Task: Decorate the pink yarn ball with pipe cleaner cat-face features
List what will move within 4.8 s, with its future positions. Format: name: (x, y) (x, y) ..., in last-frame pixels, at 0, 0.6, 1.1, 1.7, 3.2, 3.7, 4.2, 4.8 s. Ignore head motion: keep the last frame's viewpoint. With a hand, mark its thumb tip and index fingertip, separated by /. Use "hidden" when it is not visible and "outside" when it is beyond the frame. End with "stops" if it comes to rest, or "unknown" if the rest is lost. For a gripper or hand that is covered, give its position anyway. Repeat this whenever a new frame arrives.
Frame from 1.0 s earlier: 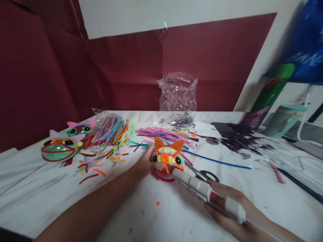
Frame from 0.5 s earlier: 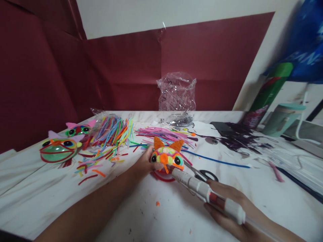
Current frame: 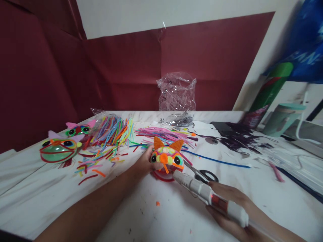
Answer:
white hot glue gun: (210, 196) (211, 198) (211, 196) (212, 196) (214, 196) hidden hidden (256, 188)
right hand: (210, 200)/(214, 211) (211, 200)/(219, 213) (210, 200)/(217, 212) (211, 199)/(220, 216) (211, 201)/(216, 211) unknown

